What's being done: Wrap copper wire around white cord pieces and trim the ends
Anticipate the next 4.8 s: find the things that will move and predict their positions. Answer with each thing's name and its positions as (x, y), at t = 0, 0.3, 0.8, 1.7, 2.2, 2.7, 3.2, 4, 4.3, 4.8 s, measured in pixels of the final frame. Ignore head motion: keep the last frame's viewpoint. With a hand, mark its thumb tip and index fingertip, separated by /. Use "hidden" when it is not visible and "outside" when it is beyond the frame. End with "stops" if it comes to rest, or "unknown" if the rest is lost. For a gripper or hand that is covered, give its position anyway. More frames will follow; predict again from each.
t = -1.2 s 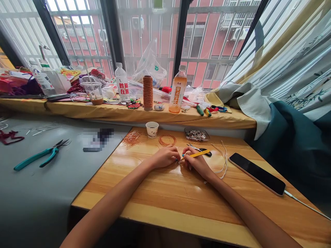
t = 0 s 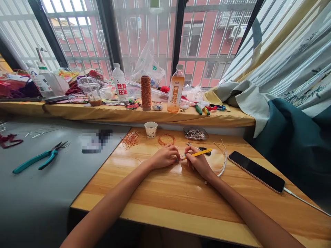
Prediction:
yellow tweezers: (200, 153) (203, 151) (199, 153) (196, 156) (195, 157) (195, 157) (195, 154) (196, 155) (195, 156) (198, 160)

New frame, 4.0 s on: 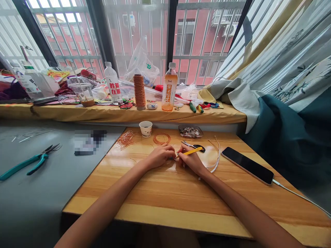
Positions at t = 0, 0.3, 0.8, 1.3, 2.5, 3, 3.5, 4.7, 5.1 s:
yellow tweezers: (190, 152) (190, 153) (193, 157) (212, 146) (123, 159) stops
white cord piece: (218, 159) (218, 159) (218, 159) (218, 159) (218, 159) (202, 187) (173, 139) (178, 150) (175, 150)
white cord piece: (219, 163) (219, 163) (219, 163) (219, 163) (219, 163) (221, 165) (223, 167) (237, 174) (237, 174)
left hand: (172, 155)/(175, 159) (172, 155)/(176, 159) (168, 153)/(175, 153) (174, 151)/(177, 145) (155, 173)/(156, 159) (203, 187)/(200, 185) (171, 139)/(173, 137) (165, 141)/(174, 138) (170, 137)/(170, 143)
right hand: (180, 155)/(181, 154) (180, 156)/(180, 155) (184, 150)/(184, 150) (208, 141)/(205, 133) unknown

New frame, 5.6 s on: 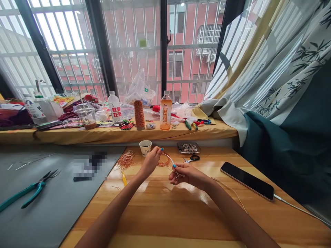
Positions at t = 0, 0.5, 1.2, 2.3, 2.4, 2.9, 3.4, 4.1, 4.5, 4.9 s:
white cord piece: (171, 161) (169, 164) (175, 159) (177, 161) (176, 161) (173, 157) (174, 157) (176, 154) stops
left hand: (163, 149)/(162, 155) (163, 148)/(164, 154) (170, 156)/(172, 151) (173, 160)/(175, 160) (172, 159)/(174, 158) (170, 157)/(171, 155) (172, 157)/(173, 156) (171, 162)/(174, 163) (171, 162)/(173, 163) (172, 164)/(176, 163)
right hand: (174, 167)/(174, 172) (173, 174)/(173, 180) (174, 161)/(171, 161) (177, 157)/(174, 162) (180, 155)/(175, 160) (176, 161)/(173, 162) (177, 159)/(175, 160) (182, 161)/(177, 161) stops

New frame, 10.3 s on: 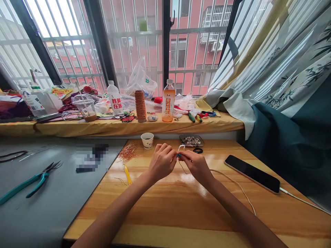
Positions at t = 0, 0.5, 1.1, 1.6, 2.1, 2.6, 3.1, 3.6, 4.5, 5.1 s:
right hand: (181, 155)/(176, 155) (180, 156)/(176, 156) (179, 156)/(176, 157) (180, 156)/(177, 159) (180, 152)/(180, 154) (181, 153)/(181, 155) (181, 153)/(181, 155) (182, 152)/(182, 154) (185, 149)/(182, 150) (185, 149)/(184, 155)

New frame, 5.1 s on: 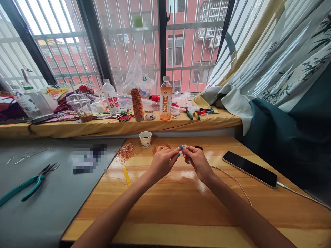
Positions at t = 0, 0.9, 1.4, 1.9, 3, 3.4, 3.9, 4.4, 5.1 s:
white cord piece: (182, 149) (185, 155) (184, 148) (185, 147) (172, 153) (172, 152) (173, 150) (177, 155) (175, 153)
left hand: (179, 155)/(180, 155) (182, 163)/(187, 158) (178, 154)/(178, 158) (181, 157)/(182, 155) (171, 148)/(171, 151) (169, 150)/(175, 148) (173, 149)/(177, 146) (173, 155)/(181, 151) (169, 153)/(181, 148)
right hand: (183, 147)/(182, 153) (183, 148)/(183, 152) (184, 147)/(180, 146) (184, 145)/(180, 142) (174, 162)/(172, 163) (176, 159)/(174, 161) (179, 160)/(175, 162) (178, 159)/(177, 161) (187, 144)/(183, 140)

